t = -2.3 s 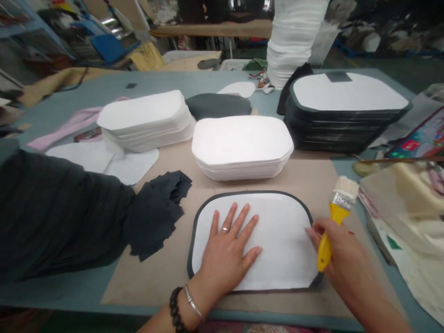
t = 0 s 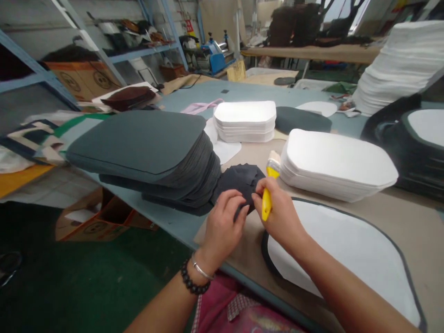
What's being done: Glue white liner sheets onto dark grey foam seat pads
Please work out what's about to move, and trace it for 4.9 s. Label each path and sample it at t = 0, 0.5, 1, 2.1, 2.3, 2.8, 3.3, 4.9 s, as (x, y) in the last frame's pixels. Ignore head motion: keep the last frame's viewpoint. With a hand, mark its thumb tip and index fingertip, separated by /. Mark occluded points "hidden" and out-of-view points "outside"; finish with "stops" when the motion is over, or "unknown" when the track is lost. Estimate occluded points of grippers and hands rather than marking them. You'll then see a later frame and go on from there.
yellow-handled glue brush: (269, 185) (386, 250) (365, 216) (417, 241) (393, 234) (372, 231) (389, 230) (437, 232)
small dark fabric patch: (242, 207) (336, 240) (338, 215) (315, 207) (317, 210) (355, 226) (350, 227) (345, 214)
left hand: (246, 205)/(246, 202) (324, 231)/(315, 238) (322, 210)/(318, 214) (307, 202)/(304, 205) (304, 202)/(303, 208) (340, 208)/(335, 215) (333, 212)/(325, 210) (320, 222)/(332, 213)
right hand: (258, 197)/(261, 196) (351, 247)/(360, 250) (346, 223)/(346, 220) (369, 238)/(381, 242) (354, 235)/(364, 238) (350, 234)/(355, 234) (356, 229)/(366, 231) (386, 231)/(401, 233)

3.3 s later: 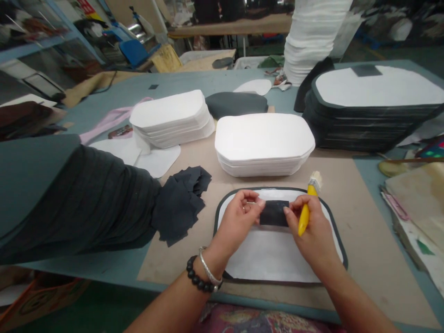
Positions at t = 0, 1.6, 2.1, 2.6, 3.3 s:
yellow-handled glue brush: (309, 201) (343, 188) (274, 192) (151, 199) (256, 178)
small dark fabric patch: (274, 213) (270, 200) (262, 213) (262, 213) hidden
dark grey foam pad: (24, 180) (24, 180) (24, 180) (23, 187) (232, 215)
left hand: (263, 200)/(259, 198) (258, 212)/(266, 199) (4, 227)/(21, 220) outside (53, 252)/(115, 230)
right hand: (286, 209)/(294, 208) (311, 199)/(323, 197) unknown

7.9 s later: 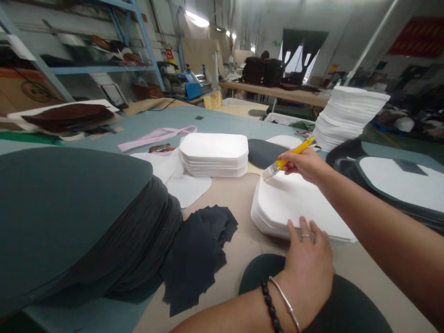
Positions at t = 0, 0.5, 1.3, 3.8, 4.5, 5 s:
yellow-handled glue brush: (287, 159) (311, 157) (380, 199) (364, 202) (395, 240) outside
white liner sheet: (304, 203) (304, 203) (304, 203) (310, 193) (357, 125) (337, 282)
left hand: (333, 259)/(324, 232) (335, 261)/(324, 233) (331, 255)/(323, 234) (326, 170)/(324, 172) unknown
right hand: (277, 157)/(282, 160) (303, 162)/(303, 160) (372, 197)/(374, 205) (343, 217)/(341, 212) (359, 222)/(339, 219) outside

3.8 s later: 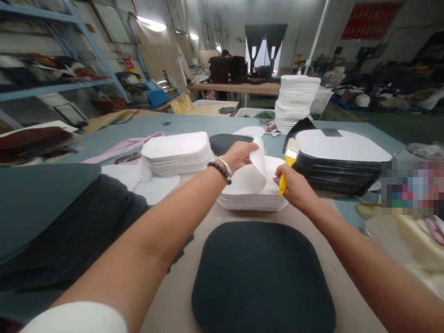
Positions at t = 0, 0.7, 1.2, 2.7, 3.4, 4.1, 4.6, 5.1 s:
yellow-handled glue brush: (288, 166) (284, 182) (362, 225) (340, 268) (347, 267) (349, 266) (342, 265) (343, 270)
white liner sheet: (258, 169) (224, 107) (257, 226) (259, 280) (272, 274) (270, 272) (262, 272) (261, 276)
left hand: (259, 147)/(262, 149) (165, 54)/(203, 48) (193, 220)/(187, 220) (213, 257)/(205, 270) (212, 263)/(206, 271) (211, 265)/(206, 273) (212, 263)/(206, 267) (211, 263)/(204, 268)
right hand: (276, 181)/(276, 178) (259, 176)/(257, 179) (328, 232)/(345, 229) (320, 276)/(325, 278) (327, 282)/(336, 276) (326, 278)/(331, 273) (318, 273)/(324, 266) (326, 280)/(328, 274)

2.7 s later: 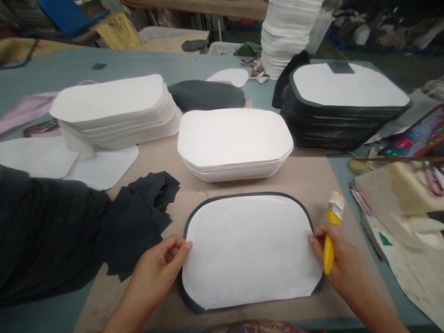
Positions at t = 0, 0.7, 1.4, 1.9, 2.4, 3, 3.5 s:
yellow-handled glue brush: (332, 229) (339, 227) (342, 228) (336, 229) (336, 232) (338, 234) hidden
white liner sheet: (250, 251) (261, 249) (259, 250) (254, 251) (253, 253) (260, 252) (255, 253)
left hand: (195, 242)/(189, 254) (196, 246)/(190, 255) (194, 251)/(189, 258) (195, 247)/(189, 251) (195, 247)/(188, 250) (191, 248)/(188, 258) (190, 249)/(182, 262)
right hand: (312, 238)/(316, 239) (317, 241)/(326, 234) (317, 239)/(322, 234) (311, 238)/(317, 229) (317, 242)/(319, 236) (316, 246)/(321, 239) unknown

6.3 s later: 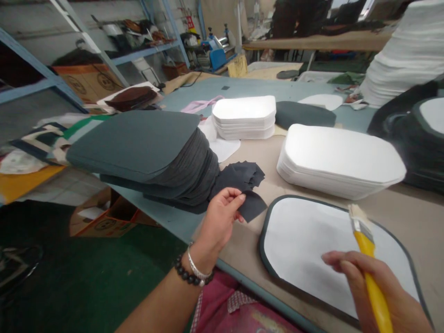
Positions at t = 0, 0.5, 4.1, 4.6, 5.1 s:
yellow-handled glue brush: (368, 264) (391, 252) (204, 143) (340, 222) outside
small dark fabric patch: (251, 205) (340, 238) (331, 213) stops
dark grey foam pad: (135, 142) (135, 142) (159, 148) (285, 214) (334, 278)
left hand: (247, 196)/(241, 196) (331, 236)/(318, 229) (168, 190)/(168, 186) (163, 195)/(198, 189) (273, 232)/(275, 223)
right hand: (333, 263)/(334, 257) (351, 246)/(364, 251) (176, 147)/(193, 147) unknown

